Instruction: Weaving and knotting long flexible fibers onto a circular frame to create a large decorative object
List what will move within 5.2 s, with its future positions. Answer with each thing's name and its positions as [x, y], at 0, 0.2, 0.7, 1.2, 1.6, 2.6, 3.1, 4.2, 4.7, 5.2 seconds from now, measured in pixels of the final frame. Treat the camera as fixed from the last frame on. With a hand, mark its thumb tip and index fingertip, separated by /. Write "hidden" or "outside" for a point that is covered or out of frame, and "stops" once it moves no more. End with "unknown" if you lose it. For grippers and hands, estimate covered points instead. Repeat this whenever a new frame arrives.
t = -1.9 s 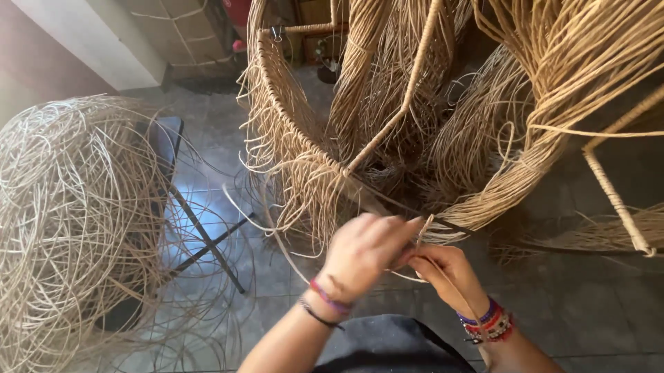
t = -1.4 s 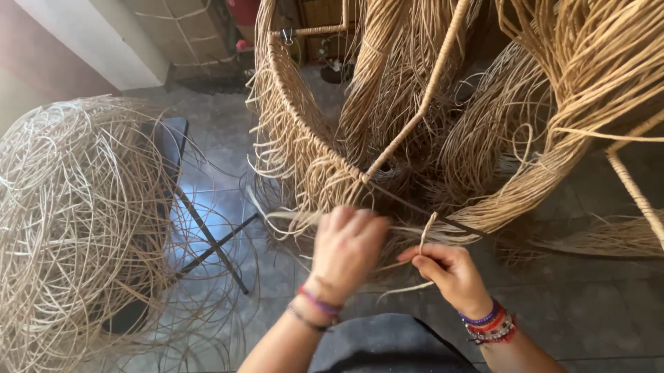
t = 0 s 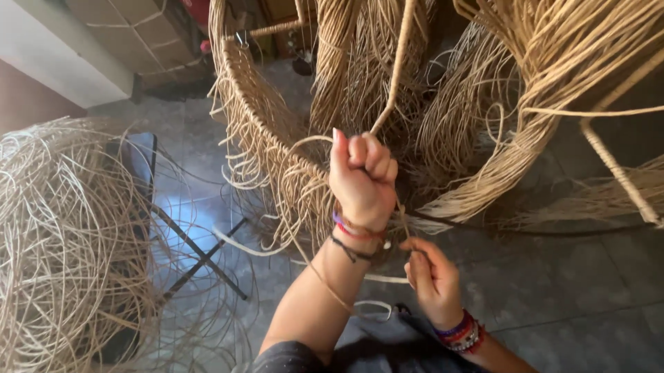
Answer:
large circular frame with woven fibers: [431, 114] [431, 114] [431, 114] [429, 97] [391, 88] [383, 83] [303, 148] stops
long tan fiber strand: [337, 145] [337, 143] [335, 229] [312, 227] [337, 193] [337, 193] hidden hidden hidden hidden
long tan fiber strand with a kink: hidden hidden hidden hidden hidden hidden hidden [151, 274] [186, 253] [164, 265]
left hand: [334, 130]/[355, 166] [333, 130]/[354, 167] [348, 239]/[358, 279] [339, 218]/[336, 230] [287, 252]/[315, 233] [197, 238]/[207, 226] [106, 254]/[112, 243] [23, 308]/[34, 313] [41, 297]/[77, 277] [63, 283]/[80, 287]
right hand: [414, 254]/[400, 247] [412, 252]/[399, 246] [407, 272]/[410, 261] [423, 218]/[433, 215] [383, 202]/[376, 184] [300, 191]/[305, 148] [179, 271]/[151, 249] [50, 298]/[60, 280] [75, 282]/[73, 295] [93, 270]/[97, 265]

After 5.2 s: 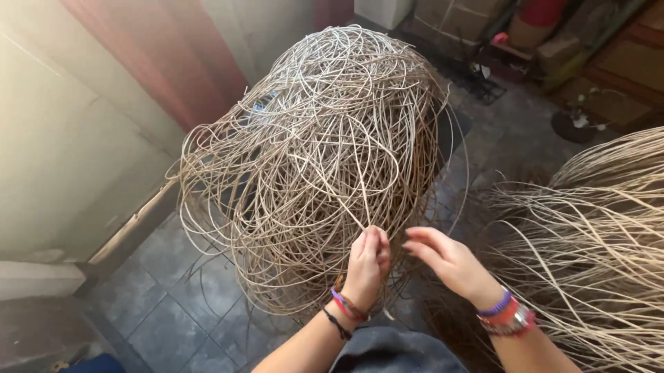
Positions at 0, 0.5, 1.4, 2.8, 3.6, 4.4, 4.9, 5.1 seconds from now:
long tan fiber strand with a kink: [370, 228] [418, 341] stops
long tan fiber strand: hidden hidden [326, 119] [422, 221] [463, 253] [469, 268] [466, 265] [437, 248]
left hand: [374, 228]/[384, 244] [345, 235]/[329, 229] [334, 128]/[333, 127] [429, 257]/[439, 253] [470, 291]/[470, 295] [455, 268]/[478, 249] [458, 310]/[484, 309] [425, 216]/[431, 214]
right hand: [414, 246]/[405, 234] [395, 234]/[387, 225] [367, 220]/[368, 202] [452, 264]/[443, 286] [494, 272]/[465, 264] [502, 304]/[483, 322] [480, 273]/[459, 287] [489, 314]/[480, 335]

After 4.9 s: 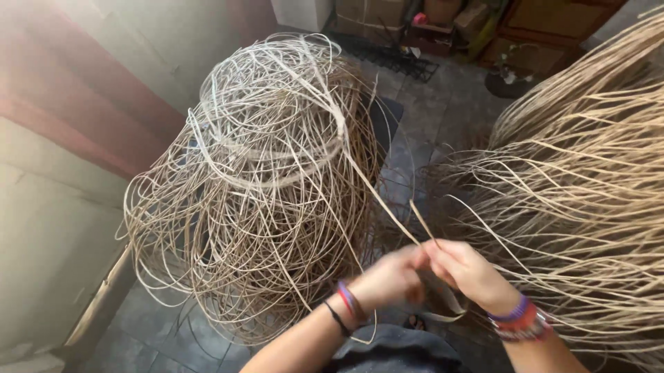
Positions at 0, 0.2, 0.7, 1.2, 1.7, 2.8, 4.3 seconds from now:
long tan fiber strand: [415, 241] [386, 233] [396, 247] [418, 241] [436, 272] [562, 365] outside
left hand: [417, 286]/[439, 278] [366, 206]/[371, 202] [395, 256]/[407, 246] [415, 276]/[433, 256] [426, 243]/[458, 240] [527, 271]/[542, 267] outside
right hand: [428, 246]/[415, 264] [446, 281]/[444, 303] [416, 252]/[415, 275] [426, 240]/[414, 260] [435, 279]/[426, 298] outside outside

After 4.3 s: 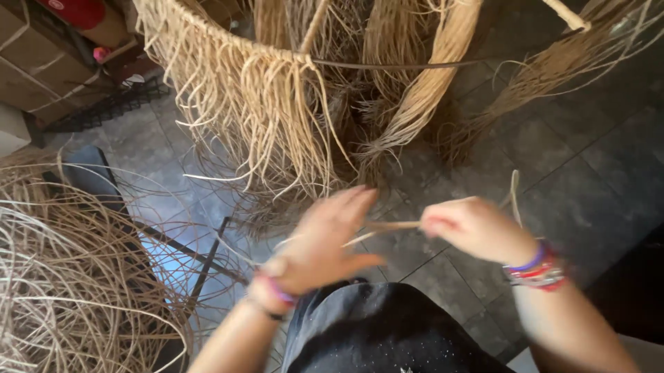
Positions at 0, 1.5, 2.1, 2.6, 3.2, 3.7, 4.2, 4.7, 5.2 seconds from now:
long tan fiber strand: [410, 225] [370, 157] [383, 51] [418, 132] [428, 94] [408, 104] [406, 97] [410, 106] [397, 101]
left hand: [380, 257]/[368, 195] [310, 171]/[314, 173] [410, 125]/[400, 87] [425, 148]/[415, 158] [427, 78]/[415, 61] [357, 136]/[356, 140] [331, 99]/[340, 80] [334, 107]/[341, 92] [342, 115]/[340, 90]
right hand: [433, 222]/[429, 233] [444, 158]/[434, 158] [421, 47]/[416, 46] [439, 133]/[425, 124] [443, 107]/[441, 99] [435, 120]/[432, 136] [434, 129]/[422, 135] [433, 133]/[419, 139] [420, 140]/[406, 143]

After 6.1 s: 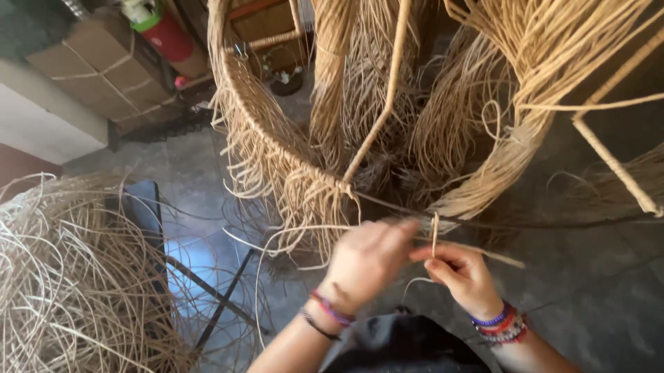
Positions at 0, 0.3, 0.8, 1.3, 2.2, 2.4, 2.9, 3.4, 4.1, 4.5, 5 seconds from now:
large circular frame with woven fibers: [425, 114] [425, 114] [425, 114] [425, 114] [425, 114] [425, 114] [428, 112] [259, 196] stops
long tan fiber strand with a kink: hidden hidden hidden hidden hidden hidden hidden hidden [61, 371] [157, 347] [161, 345]
long tan fiber strand: [431, 243] [409, 258] [420, 241] [363, 154] [402, 242] [355, 228] [323, 228] [337, 214] hidden hidden hidden
left hand: [403, 244]/[409, 225] [352, 250]/[360, 229] [399, 236]/[418, 249] [379, 146]/[385, 181] [387, 254]/[401, 284] [366, 223]/[374, 260] [337, 226]/[345, 255] [326, 261]/[360, 242] outside/[123, 363] outside outside/[159, 354]
right hand: [427, 257]/[412, 256] [433, 257]/[417, 252] [440, 258]/[433, 246] [431, 246]/[419, 238] [408, 280]/[405, 266] [428, 253]/[429, 234] [431, 218]/[436, 215] [390, 261]/[374, 243] [160, 362]/[133, 356] [162, 335]/[154, 344] [165, 336]/[159, 349]

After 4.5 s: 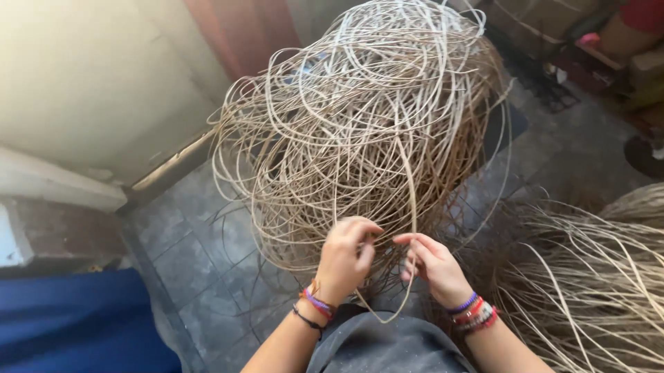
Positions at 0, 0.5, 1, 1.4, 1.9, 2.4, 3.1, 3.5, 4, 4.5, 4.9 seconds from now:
long tan fiber strand with a kink: [414, 254] [415, 256] [421, 253] [418, 238] [404, 211] [403, 225] [415, 232] [420, 233] [424, 226] [475, 226] [503, 247]
left hand: [369, 242]/[378, 231] [375, 252]/[390, 243] [425, 272]/[424, 287] [416, 232]/[432, 222] [400, 199]/[401, 208] [400, 203]/[404, 209] [408, 210]/[417, 214] [411, 208]/[419, 209] [411, 199]/[422, 200] [397, 177]/[414, 175] [409, 184]/[431, 193]
right hand: [413, 242]/[399, 234] [414, 247]/[401, 247] [430, 252]/[414, 251] [421, 256]/[416, 263] [419, 256]/[416, 259] [419, 262]/[415, 265] [430, 262]/[421, 266] [430, 259]/[421, 266] [432, 250]/[422, 243] [476, 283]/[459, 269] [504, 275]/[493, 256]

